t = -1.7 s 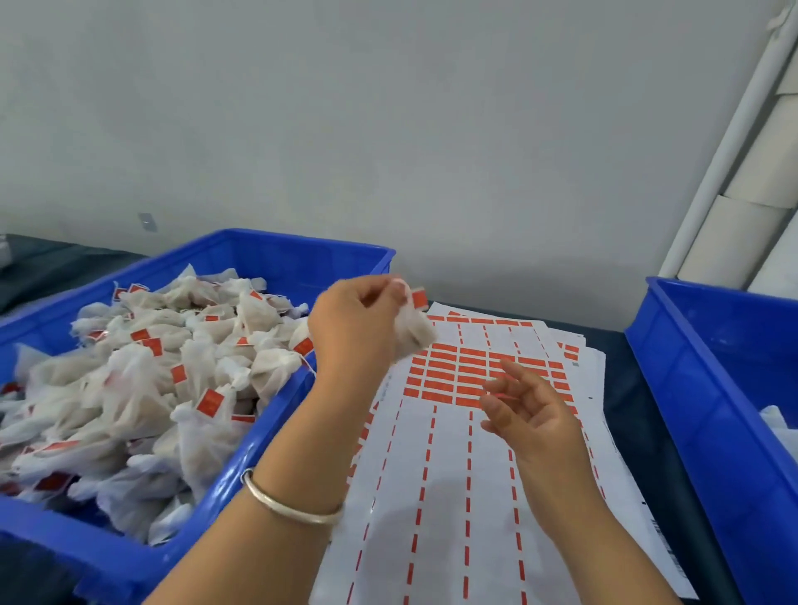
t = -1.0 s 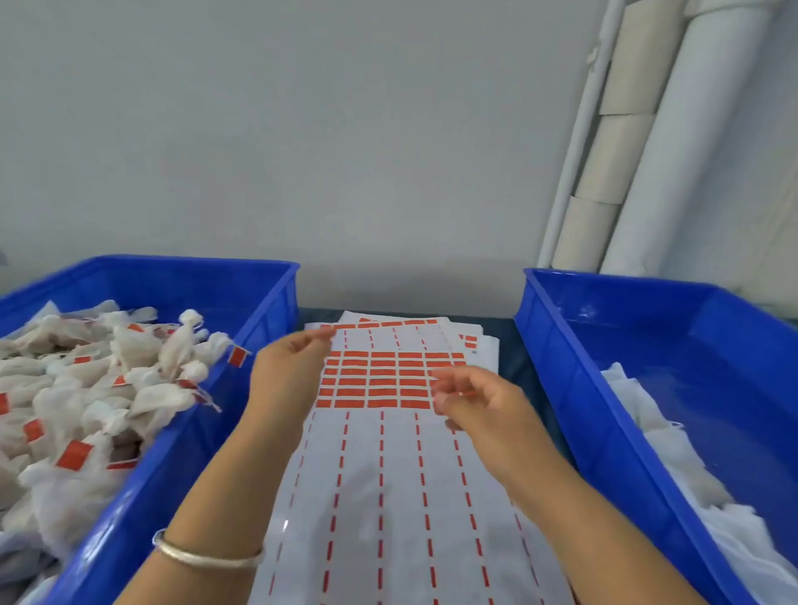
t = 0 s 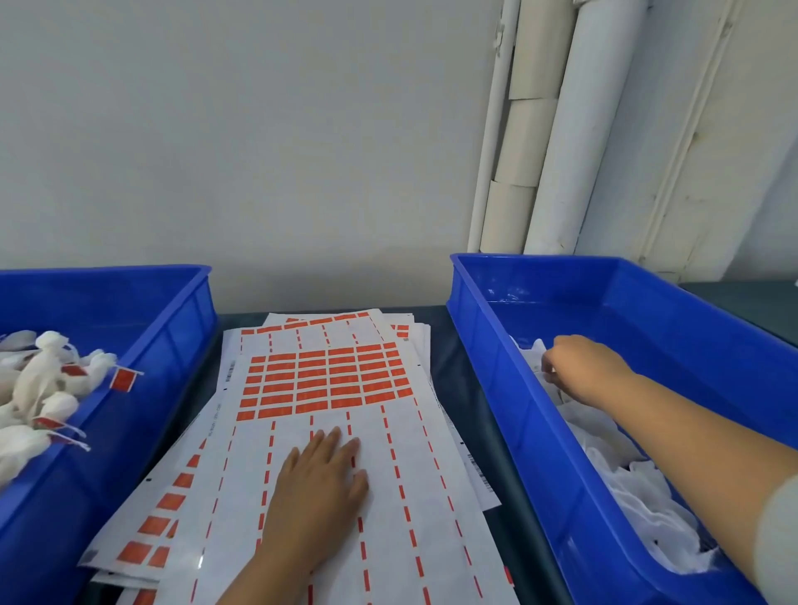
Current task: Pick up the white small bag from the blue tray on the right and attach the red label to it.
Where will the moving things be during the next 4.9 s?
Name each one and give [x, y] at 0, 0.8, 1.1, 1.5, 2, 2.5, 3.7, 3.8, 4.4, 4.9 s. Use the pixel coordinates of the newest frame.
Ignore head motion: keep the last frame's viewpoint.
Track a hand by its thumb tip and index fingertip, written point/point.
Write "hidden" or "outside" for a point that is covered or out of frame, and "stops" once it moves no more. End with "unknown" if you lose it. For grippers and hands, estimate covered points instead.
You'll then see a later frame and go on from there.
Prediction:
small white drawstring bag: [544, 369] [371, 364] [337, 427] [322, 428] [324, 442] [340, 454] [367, 416] [357, 423] [342, 451] [341, 439]
left hand: [369, 457]/[359, 420] [365, 455]/[361, 429] [361, 437]/[326, 409] [328, 435]/[332, 409] [329, 436]/[333, 429] [285, 424]/[288, 426] [342, 438]/[350, 436] [343, 436]/[350, 432] [333, 430]/[338, 428] [318, 419]/[324, 422]
right hand: [552, 370]/[547, 366] [418, 326]/[404, 339] [337, 384]/[334, 366] [339, 402]/[336, 396] [331, 425]/[329, 417] [325, 443]/[333, 440] [352, 406]/[344, 408] [338, 421]/[333, 425] [316, 460]/[312, 450] [321, 440]/[321, 429]

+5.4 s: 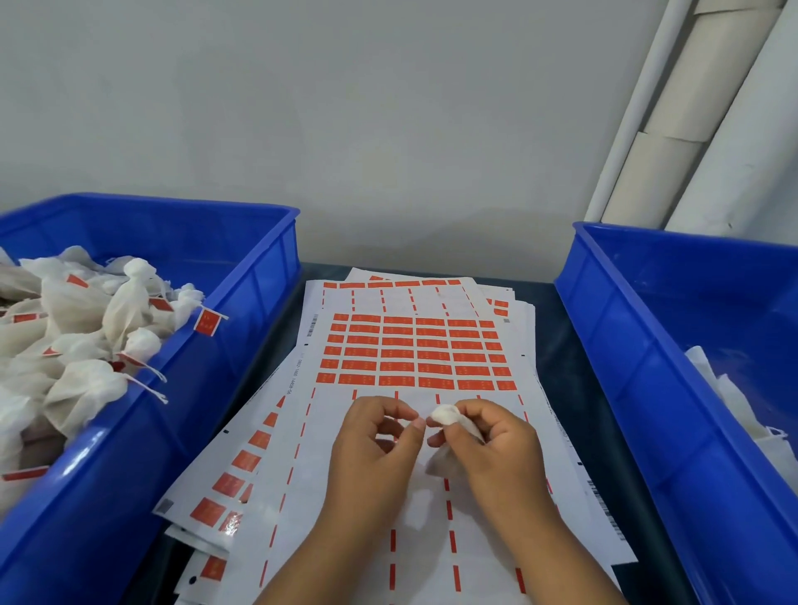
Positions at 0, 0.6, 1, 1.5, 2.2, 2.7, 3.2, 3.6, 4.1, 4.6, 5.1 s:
small white drawstring bag: [451, 439] [455, 461] [451, 463] [451, 457] [449, 457] [435, 497] [512, 470] [567, 421] [527, 449] stops
small red label: [506, 385] [506, 385] [506, 385] [506, 385] [506, 385] [506, 385] [506, 385] [506, 385] [506, 385] [506, 385] [504, 426]
white sheet of red labels: [409, 402] [409, 402] [409, 402] [409, 402] [409, 402] [409, 402] [409, 402] [408, 406] [374, 431] stops
left hand: [422, 410]/[417, 410] [444, 433]/[441, 413] [440, 433]/[431, 445] [428, 417]/[412, 381] [427, 427]/[436, 419] [378, 401]/[381, 390] [451, 365]/[453, 341] [517, 391]/[496, 364] [504, 427]/[476, 380] [507, 424]/[481, 384] [495, 411]/[485, 398]
right hand: [435, 407]/[434, 410] [435, 417]/[430, 424] [426, 422]/[421, 432] [431, 412]/[429, 424] [429, 415]/[429, 420] [394, 451]/[392, 432] [492, 385]/[477, 374] [574, 341]/[556, 342] [517, 377]/[508, 380] [522, 384]/[517, 386] [516, 389]/[514, 388]

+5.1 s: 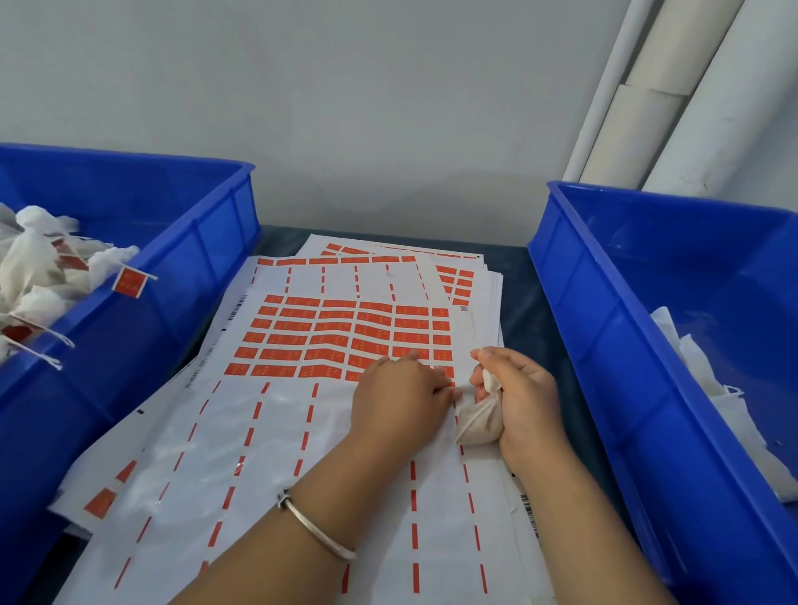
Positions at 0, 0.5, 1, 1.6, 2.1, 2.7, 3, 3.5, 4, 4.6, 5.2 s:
small white drawstring bag: [480, 414] [479, 416] [410, 401] [422, 423] [423, 424] [425, 419] [425, 418] [425, 418] [426, 418] [424, 409] [411, 372]
small red label: [446, 388] [432, 360] [412, 321] [460, 339] [467, 346] [481, 362] [500, 368] [490, 353] [479, 354] [487, 349] [481, 353]
left hand: [455, 375]/[447, 363] [439, 358]/[435, 363] [396, 311]/[414, 320] [437, 323]/[451, 333] [443, 326]/[449, 335] [459, 338]/[469, 347] [480, 353]/[490, 360] [471, 350]/[478, 344] [457, 338]/[459, 333] [463, 347]/[458, 341] [417, 345]/[417, 349]
right hand: [475, 352]/[472, 351] [472, 349]/[469, 348] [445, 349]/[436, 347] [459, 344]/[465, 343] [472, 342]/[468, 348] [478, 347]/[468, 342] [482, 344]/[467, 336] [469, 349]/[474, 324] [463, 350]/[482, 315] [470, 346]/[490, 329] [464, 346]/[469, 322]

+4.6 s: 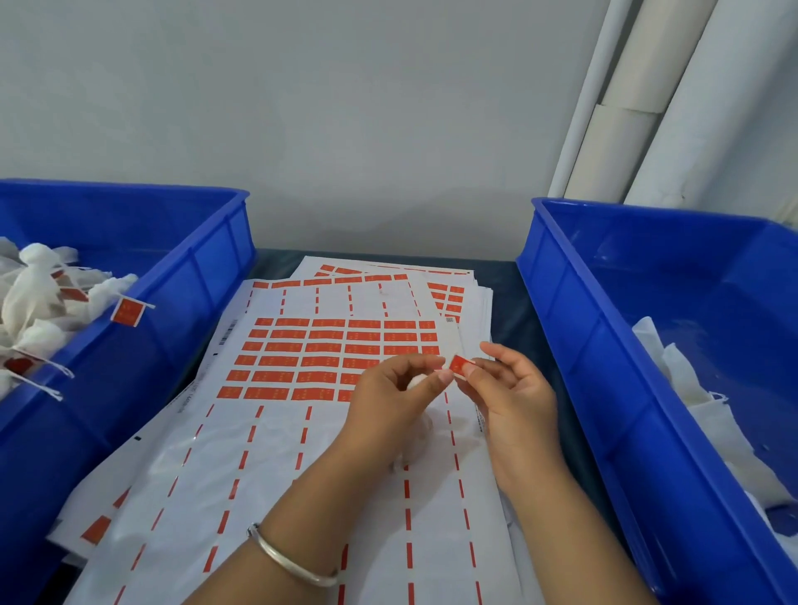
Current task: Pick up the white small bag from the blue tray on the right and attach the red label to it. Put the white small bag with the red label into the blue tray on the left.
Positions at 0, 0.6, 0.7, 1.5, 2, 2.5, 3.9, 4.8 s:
small white drawstring bag: [416, 424] [402, 388] [386, 368] [34, 190] hidden hidden hidden hidden
small white drawstring bag: hidden hidden hidden hidden hidden outside [649, 268] [394, 395]
small red label: [459, 365] [444, 359] [397, 348] hidden hidden hidden hidden hidden
left hand: [452, 362]/[447, 356] [408, 362]/[407, 365] [386, 338]/[384, 335] [3, 152]/outside [31, 277]/[18, 276] [368, 421]/[392, 365] [462, 486]/[450, 428] [366, 387]/[374, 356]
right hand: [459, 361]/[477, 343] [452, 361]/[457, 338] [442, 366]/[446, 342] [420, 399]/[422, 389] [382, 436]/[380, 429] [504, 436]/[481, 439] [640, 214]/[635, 232] [411, 351]/[430, 334]

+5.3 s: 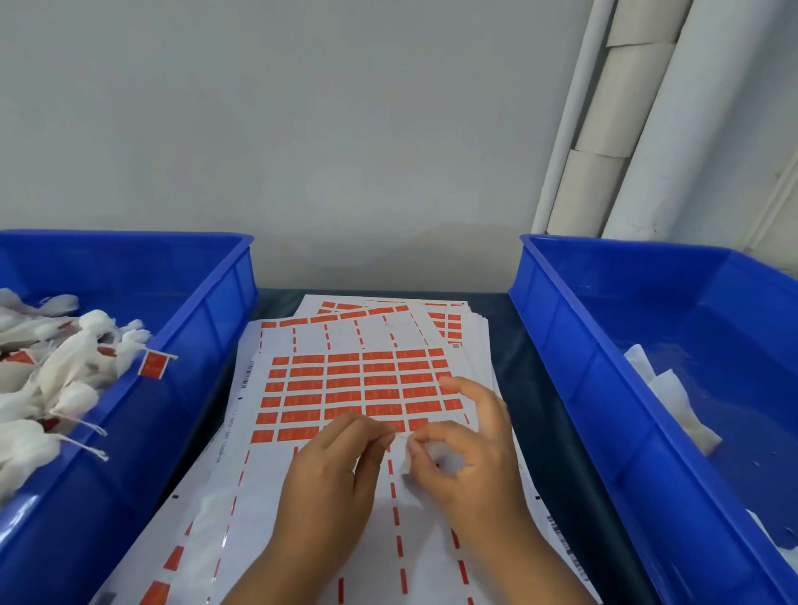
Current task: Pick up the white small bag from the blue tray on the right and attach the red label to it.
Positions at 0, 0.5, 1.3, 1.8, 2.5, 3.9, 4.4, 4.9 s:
small white drawstring bag: [430, 464] [419, 477] [432, 463] [451, 446] [407, 478] [411, 469] [421, 482] [419, 486]
left hand: [389, 444]/[397, 429] [339, 406]/[345, 400] [317, 394]/[308, 388] [414, 467]/[435, 458] [392, 434]/[399, 440] [385, 438]/[395, 447] [411, 448]/[412, 452] [409, 461]/[402, 438]
right hand: [396, 436]/[406, 428] [391, 447]/[392, 459] [400, 446]/[395, 456] [429, 414]/[428, 413] [383, 483]/[384, 481] [390, 456]/[390, 438] [409, 433]/[405, 452] [408, 438]/[393, 437]

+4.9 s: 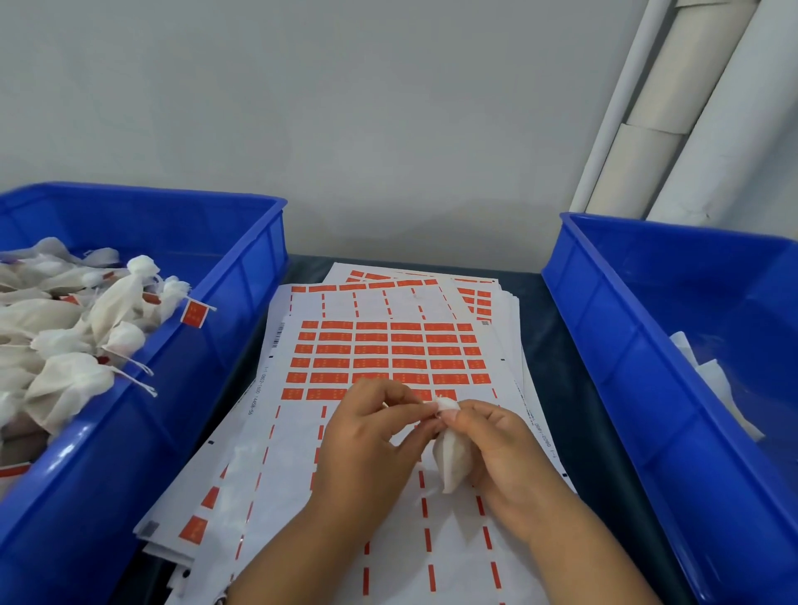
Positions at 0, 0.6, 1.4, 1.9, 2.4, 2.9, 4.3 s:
small white drawstring bag: [451, 449] [445, 446] [442, 461] [442, 495] [430, 466] [492, 438] [476, 444]
left hand: [439, 426]/[433, 404] [445, 427]/[435, 419] [389, 387]/[394, 368] [377, 380]/[381, 361] [395, 384]/[399, 366] [457, 386]/[440, 363] [458, 382]/[444, 397]
right hand: [438, 404]/[423, 402] [430, 404]/[420, 411] [412, 425]/[427, 407] [403, 469]/[391, 421] [443, 409]/[417, 412] [506, 371]/[481, 357] [484, 379]/[470, 360]

